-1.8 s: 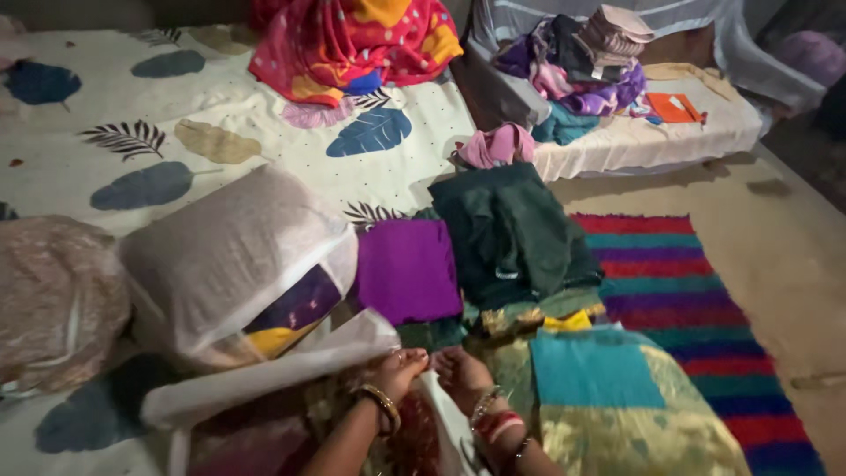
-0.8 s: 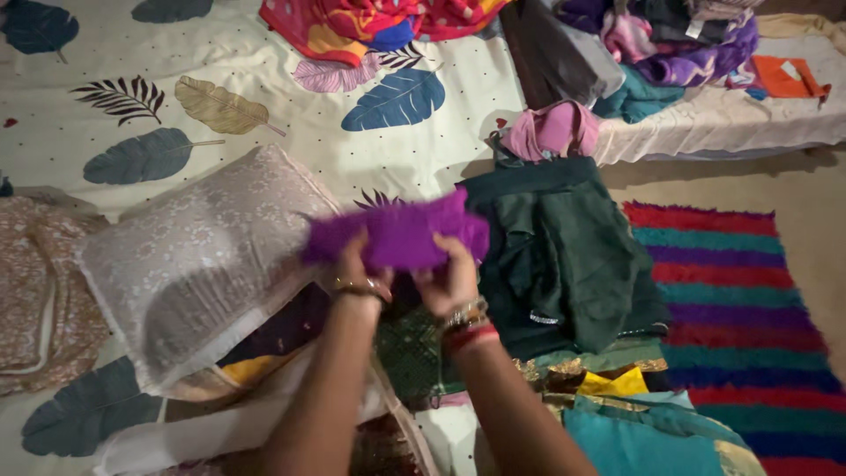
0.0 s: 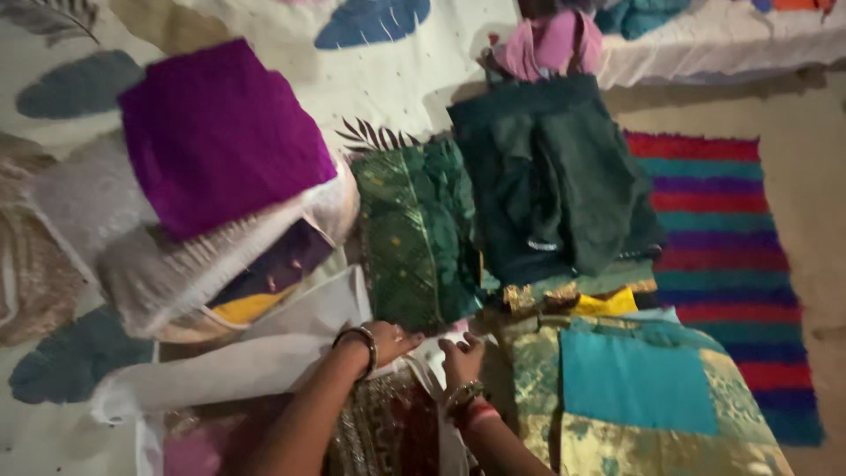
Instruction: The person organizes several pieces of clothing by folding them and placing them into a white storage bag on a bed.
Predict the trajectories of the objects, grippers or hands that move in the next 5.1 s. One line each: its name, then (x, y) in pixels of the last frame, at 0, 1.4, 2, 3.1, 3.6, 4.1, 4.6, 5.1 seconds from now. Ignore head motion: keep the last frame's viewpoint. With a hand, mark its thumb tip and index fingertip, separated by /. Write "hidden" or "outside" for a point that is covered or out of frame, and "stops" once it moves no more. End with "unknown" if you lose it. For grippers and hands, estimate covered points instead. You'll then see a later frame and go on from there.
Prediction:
small dark green blouse: (571, 188) (571, 188) (578, 203) (498, 365) (527, 438) (643, 352) (682, 340) (700, 298)
left hand: (420, 332)/(402, 319) (466, 300)/(464, 297) (478, 319)/(480, 322) (461, 375)/(467, 373) (470, 376)/(500, 373) (569, 368)/(575, 338) (627, 337)/(622, 304) (599, 301)/(599, 266)
right hand: (443, 340)/(462, 333) (530, 300)/(564, 280) (577, 263)/(572, 246) (552, 355)/(544, 348) outside (712, 404)/(739, 319) (725, 353)/(756, 310) outside

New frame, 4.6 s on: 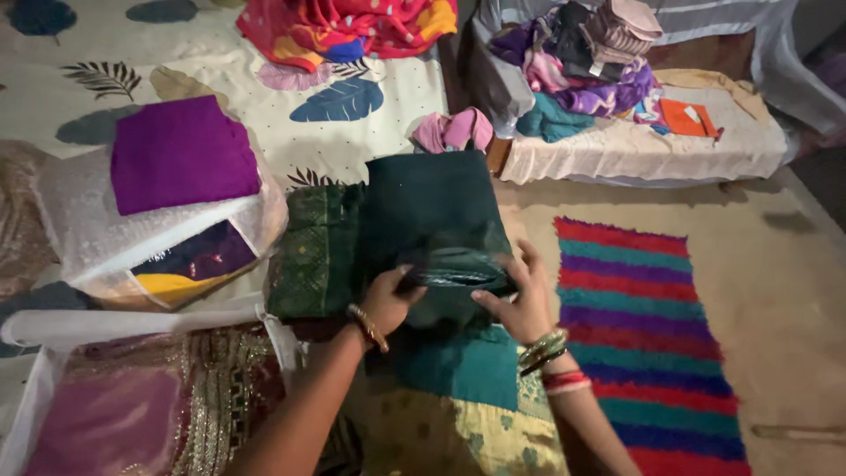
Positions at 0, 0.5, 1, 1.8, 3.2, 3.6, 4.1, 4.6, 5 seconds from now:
small dark green blouse: (449, 284) (430, 234) (428, 353) (426, 358) (470, 329) (373, 310) (441, 277) hidden hidden
folded dark green saree: (431, 212) (431, 212) (431, 212) (431, 212) (428, 222) (443, 226) (456, 225) (447, 218) (449, 218)
left hand: (425, 289)/(426, 266) (379, 243)/(379, 217) (407, 448)/(396, 437) (394, 288)/(421, 307) (387, 227)/(365, 220) (438, 164)/(433, 149) (472, 186)/(477, 143) (458, 207)/(457, 166) (441, 180)/(429, 170)
right hand: (479, 296)/(498, 263) (512, 202)/(509, 176) (494, 340)/(482, 305) (459, 366)/(453, 360) (489, 330)/(488, 338) (386, 310)/(390, 303) (483, 230)/(471, 236) (478, 222)/(465, 225) (454, 222)/(438, 227)

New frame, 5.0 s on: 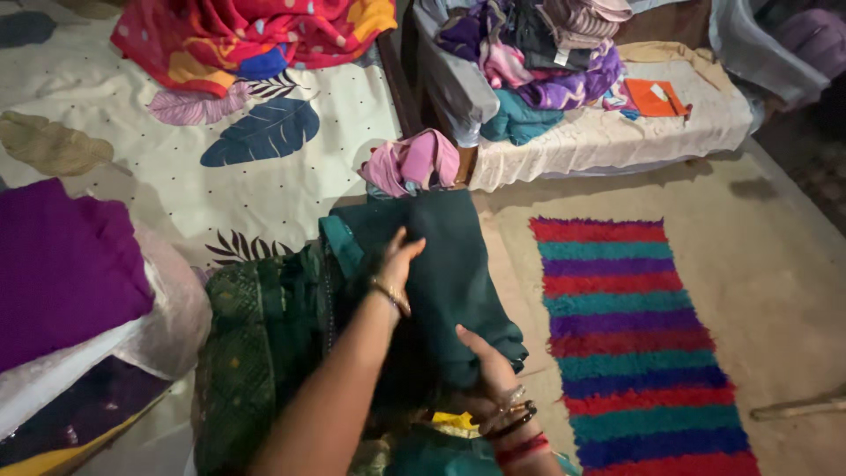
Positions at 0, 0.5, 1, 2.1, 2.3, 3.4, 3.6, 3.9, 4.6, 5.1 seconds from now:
folded dark green saree: (439, 284) (414, 283) (408, 275) (418, 288) (418, 301) (466, 400) (422, 463) outside outside outside
left hand: (424, 241)/(404, 222) (324, 284)/(320, 251) (415, 373)/(394, 365) (375, 337)/(368, 340) (402, 367)/(391, 362) (366, 379)/(381, 365) (293, 457)/(305, 426) outside outside outside
right hand: (458, 326)/(435, 324) (413, 374)/(418, 379) (497, 317)/(476, 320) (469, 330)/(445, 339) (469, 344)/(427, 345) (560, 434)/(549, 413) (532, 461)/(520, 433) outside outside outside

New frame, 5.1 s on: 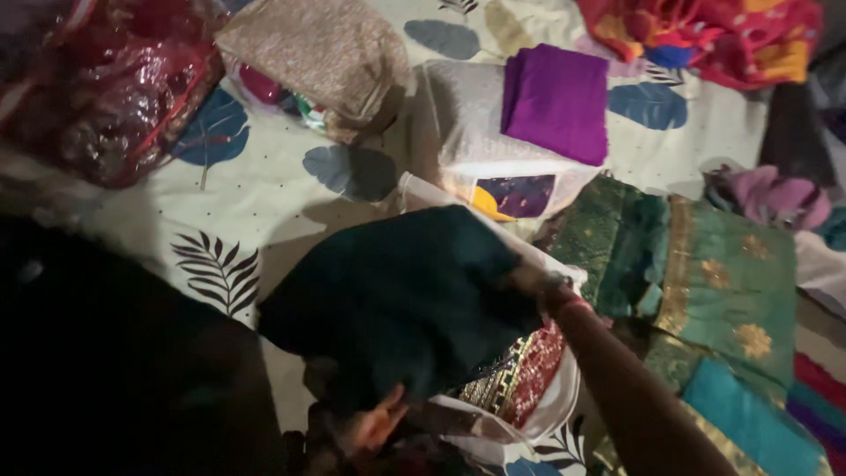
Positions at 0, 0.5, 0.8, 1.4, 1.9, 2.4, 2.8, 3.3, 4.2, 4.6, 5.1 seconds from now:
folded dark green saree: (403, 304) (428, 282) (425, 280) (440, 270) (441, 291) (448, 285) (446, 295) (432, 277) (426, 270) (437, 285) (437, 285)
open white storage bag: (482, 337) (482, 337) (482, 337) (474, 241) (457, 287) (462, 286) (469, 310) (458, 297) stops
left hand: (384, 396)/(389, 379) (451, 372)/(448, 364) (436, 401)/(435, 393) (340, 368)/(345, 371) (382, 319)/(379, 319) (377, 288)/(363, 277) (383, 247)/(375, 251) (448, 268)/(458, 247) (467, 289)/(484, 270) (458, 325)/(498, 281) (449, 342)/(498, 307)
right hand: (502, 282)/(493, 269) (482, 230)/(483, 218) (481, 228)/(482, 217) (393, 362)/(385, 334) (396, 338)/(395, 324) (385, 349)/(391, 330) (392, 274)/(410, 252) (467, 254)/(488, 233) (453, 294)/(481, 276) (381, 373)/(417, 348) (400, 374)/(431, 352)

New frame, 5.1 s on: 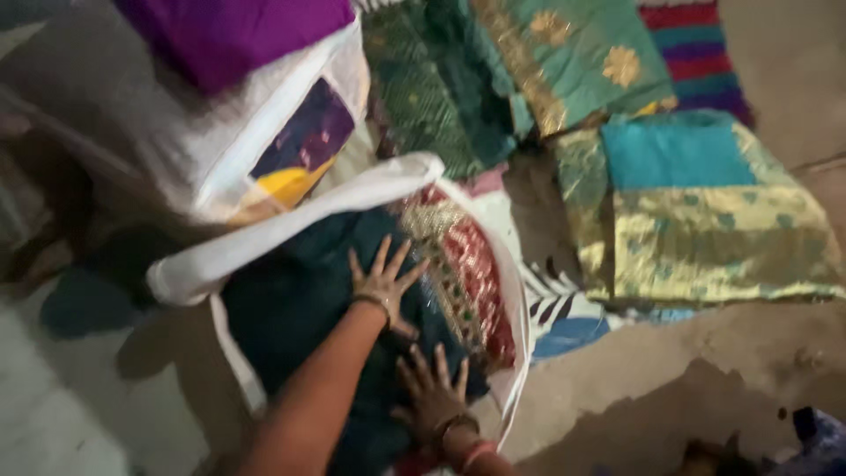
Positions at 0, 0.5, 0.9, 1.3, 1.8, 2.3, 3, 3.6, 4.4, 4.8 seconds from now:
light green saree with gold flowers: (575, 56) (575, 56) (575, 56) (575, 56) (575, 56) (567, 86) (583, 75) (615, 72) (649, 189) (477, 283)
left hand: (411, 343)/(426, 265) (377, 289)/(357, 248) (412, 313)/(390, 271) (464, 315)/(451, 278) (527, 241)/(517, 230) (529, 212)/(522, 205) (525, 216)/(519, 218) (523, 184)/(538, 181) (562, 181)/(560, 175) (417, 372)/(419, 354)
right hand: (393, 413)/(401, 361) (356, 454)/(345, 388) (416, 405)/(414, 363) (471, 345)/(477, 325) (568, 188)/(567, 179) (629, 135)/(618, 151) (561, 122)/(585, 139) (626, 96)/(597, 108) (690, 227)/(668, 232) (596, 254)/(585, 236)

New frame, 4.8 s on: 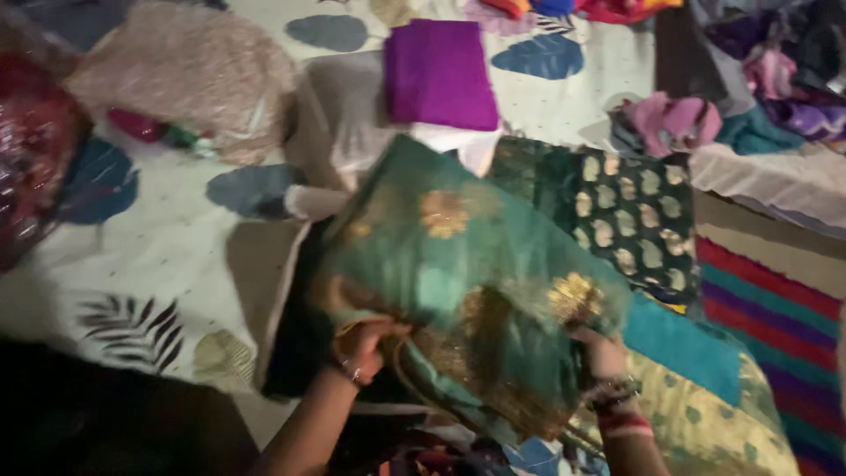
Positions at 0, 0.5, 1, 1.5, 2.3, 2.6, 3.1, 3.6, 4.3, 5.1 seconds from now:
light green saree with gold flowers: (469, 284) (391, 311) (391, 294) (391, 311) (382, 290) (364, 286) (379, 299) (385, 295) (412, 312) (398, 273)
left hand: (399, 326)/(406, 317) (357, 351)/(362, 347) (278, 328)/(300, 333) (328, 333)/(311, 316) (331, 246)/(329, 247) (341, 235)/(309, 227) (332, 271)/(313, 277) (322, 295)/(321, 297) (437, 242)/(437, 235) (448, 341)/(476, 288)
right hand: (576, 333)/(576, 318) (479, 299)/(488, 290) (478, 312)/(486, 292) (485, 294)/(502, 279) (474, 254)/(517, 255) (482, 259)/(499, 268) (468, 292)/(487, 298) (468, 268)/(476, 261) (464, 401)/(437, 389) (456, 391)/(427, 381)

